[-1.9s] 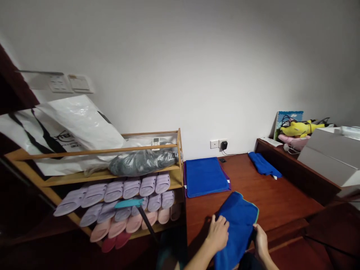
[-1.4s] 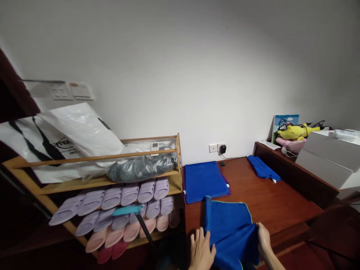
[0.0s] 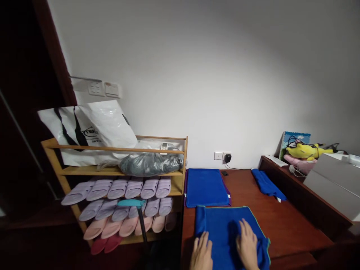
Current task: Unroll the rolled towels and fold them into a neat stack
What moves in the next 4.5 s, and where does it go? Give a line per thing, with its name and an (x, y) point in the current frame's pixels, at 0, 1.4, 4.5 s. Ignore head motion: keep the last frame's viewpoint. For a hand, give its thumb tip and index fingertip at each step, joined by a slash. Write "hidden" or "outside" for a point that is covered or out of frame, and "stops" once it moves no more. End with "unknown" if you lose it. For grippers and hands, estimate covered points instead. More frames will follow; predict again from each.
blue towel with green trim: (228, 237) (227, 240) (232, 223)
left hand: (206, 258)/(212, 241) (196, 247)/(195, 229) (185, 194)/(182, 195)
right hand: (239, 237)/(240, 223) (242, 239)/(241, 225) (273, 195)/(272, 196)

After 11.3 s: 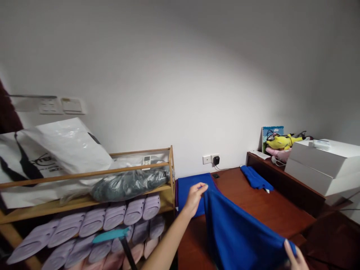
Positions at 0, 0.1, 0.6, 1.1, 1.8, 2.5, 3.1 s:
blue towel with green trim: (242, 234) (239, 235) (227, 220) (221, 216) (217, 218) (217, 220) (209, 226)
left hand: (209, 186)/(208, 188) (200, 187)/(200, 188) (177, 189)/(178, 189) (175, 188)/(176, 184) (173, 189)/(174, 185) (173, 191)/(174, 188) (165, 195)/(167, 192)
right hand: (281, 239)/(278, 236) (285, 228)/(283, 226) (264, 184)/(262, 178) (260, 185)/(256, 183) (259, 185)/(257, 184) (262, 190)/(263, 188) (256, 202)/(258, 205)

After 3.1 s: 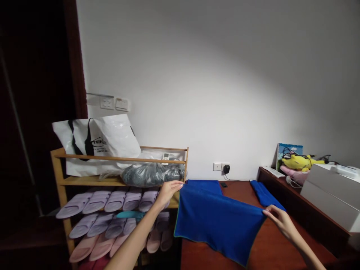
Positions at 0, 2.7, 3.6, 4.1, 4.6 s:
blue towel with green trim: (218, 223) (210, 213) (216, 238) (216, 241) (215, 236)
left hand: (184, 186)/(185, 184) (198, 214)/(198, 205) (201, 239)/(202, 224) (197, 228)/(200, 221) (191, 227)/(190, 222)
right hand: (264, 212)/(267, 216) (220, 213)/(221, 207) unknown

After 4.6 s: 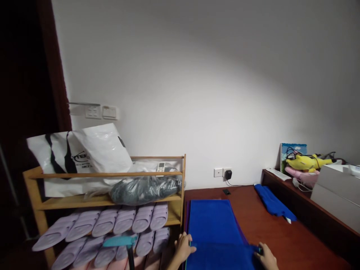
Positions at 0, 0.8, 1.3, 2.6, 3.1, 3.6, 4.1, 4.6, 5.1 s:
blue towel with green trim: (221, 258) (219, 252) (217, 259) outside (226, 267) (233, 254) (230, 255) (220, 245) (219, 237)
left hand: (193, 249)/(192, 243) (188, 226)/(189, 226) (202, 241)/(200, 228) (191, 265)/(187, 258) (188, 249)/(184, 254) (186, 233)/(182, 237) (182, 222)/(179, 225) (192, 206)/(188, 212) (192, 208)/(192, 207)

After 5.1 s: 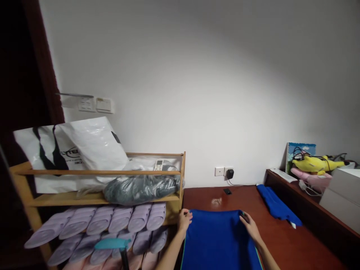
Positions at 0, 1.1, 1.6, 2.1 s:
blue towel with green trim: (218, 241) (216, 241) (215, 237) (213, 234)
left hand: (190, 210)/(191, 208) (208, 243)/(207, 227) unknown
right hand: (240, 216)/(241, 211) (220, 235)/(224, 223) unknown

